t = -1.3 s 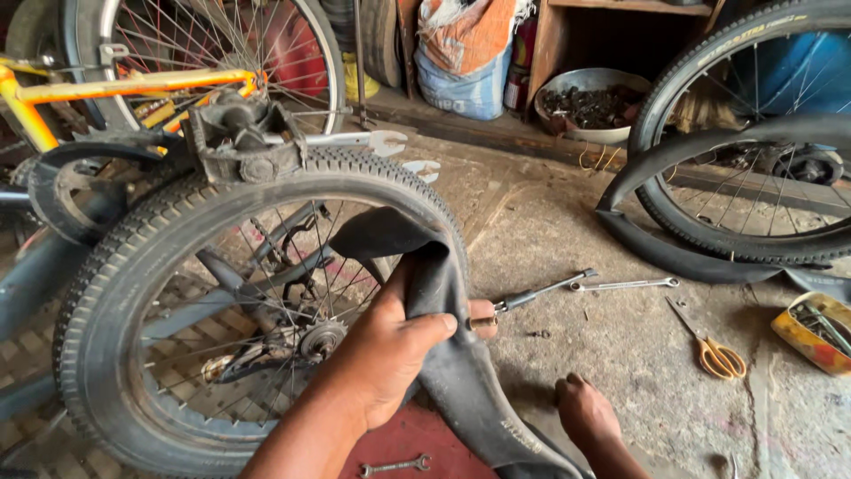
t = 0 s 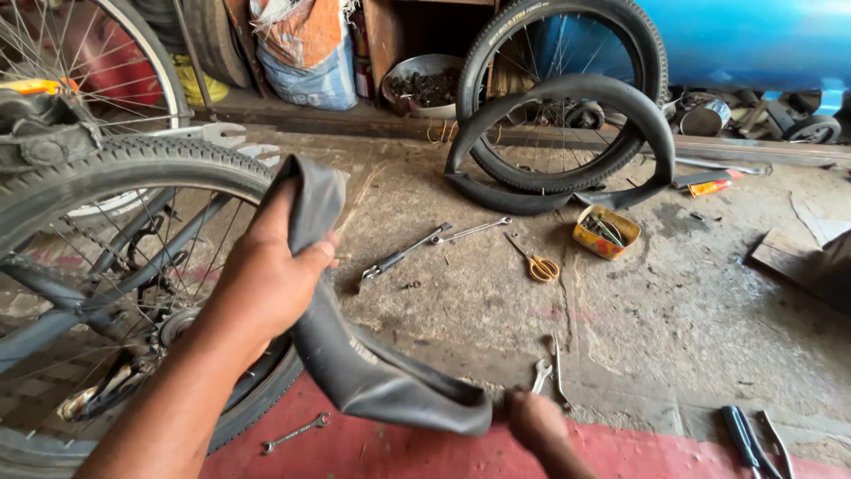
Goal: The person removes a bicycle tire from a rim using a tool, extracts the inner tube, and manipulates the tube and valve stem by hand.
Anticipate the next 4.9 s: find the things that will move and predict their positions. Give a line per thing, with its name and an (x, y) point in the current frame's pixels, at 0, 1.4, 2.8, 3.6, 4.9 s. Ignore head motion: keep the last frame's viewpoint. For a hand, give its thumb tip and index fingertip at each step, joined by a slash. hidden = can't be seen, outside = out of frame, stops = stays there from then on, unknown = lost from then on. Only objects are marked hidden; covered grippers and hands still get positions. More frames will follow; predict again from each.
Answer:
black rubber inner tube: (330, 339) (326, 250) (353, 235) (378, 284) (329, 372)
yellow tool tin: (605, 232) (605, 233) (588, 276) (585, 250) hidden
small metal valve tool: hidden hidden hidden (594, 136) (374, 220)
left hand: (329, 243)/(305, 180) (343, 271)/(341, 231) (381, 271)/(371, 229) (402, 240)/(389, 208) (308, 227)/(287, 192)
right hand: (514, 419)/(512, 407) (603, 252)/(604, 253) (598, 268)/(587, 267) (606, 135)/(597, 122) (393, 242)/(389, 216)

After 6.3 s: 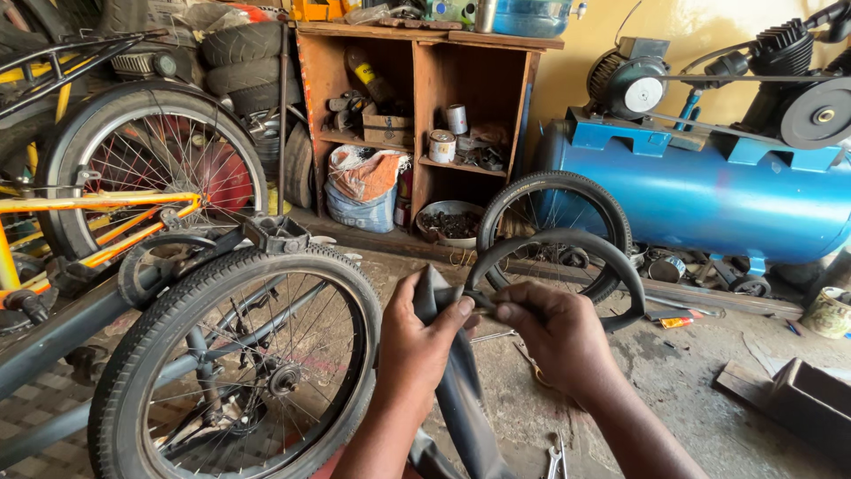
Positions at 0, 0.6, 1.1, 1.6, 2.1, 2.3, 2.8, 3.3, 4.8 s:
black rubber inner tube: (459, 379) (461, 384) (466, 388) (468, 391) (472, 394) (470, 395) (471, 396) (474, 397) (441, 406)
left hand: (465, 302)/(442, 277) (468, 302)/(446, 281) (471, 304)/(447, 281) (477, 307)/(450, 279) (483, 309)/(451, 278) (479, 306)/(449, 280) (480, 304)/(452, 277) (487, 310)/(493, 321) (450, 303)/(450, 302)
right hand: (500, 312)/(495, 302) (516, 296)/(508, 294) (501, 318)/(499, 303) (497, 321)/(494, 316) (505, 303)/(498, 313) (499, 326)/(494, 312) (494, 316)/(494, 317) (496, 310)/(504, 318) (471, 313)/(473, 301)

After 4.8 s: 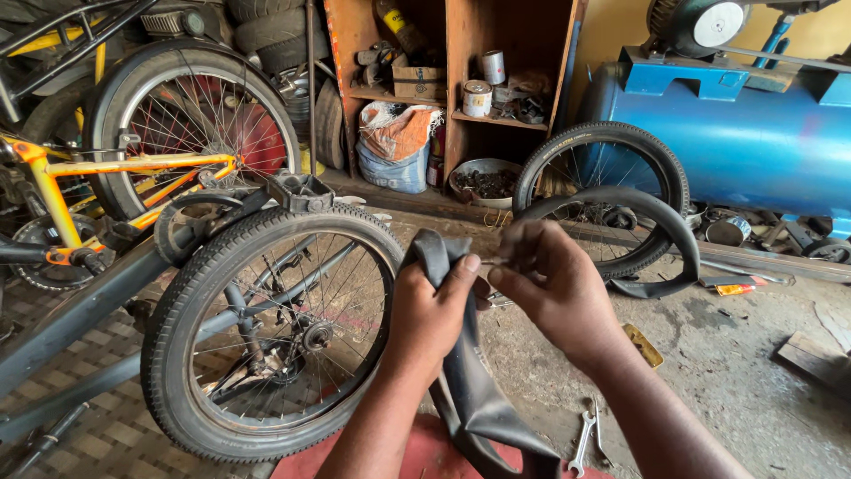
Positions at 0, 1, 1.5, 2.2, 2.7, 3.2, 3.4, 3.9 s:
black rubber inner tube: (464, 366) (469, 363) (480, 369) (496, 377) (496, 382) (502, 351) (504, 306) (478, 282)
left hand: (475, 260)/(476, 260) (479, 255)/(481, 250) (495, 261)/(498, 259) (519, 266)/(518, 269) (526, 268)/(524, 267) (527, 265)/(539, 260) (537, 328)/(532, 307) (479, 256)/(490, 250)
right hand: (499, 272)/(501, 259) (503, 283)/(504, 282) (513, 261)/(522, 268) (529, 259)/(532, 270) (541, 266)/(541, 279) (584, 233)/(525, 255) (635, 183)/(563, 185) (611, 229)/(572, 211)

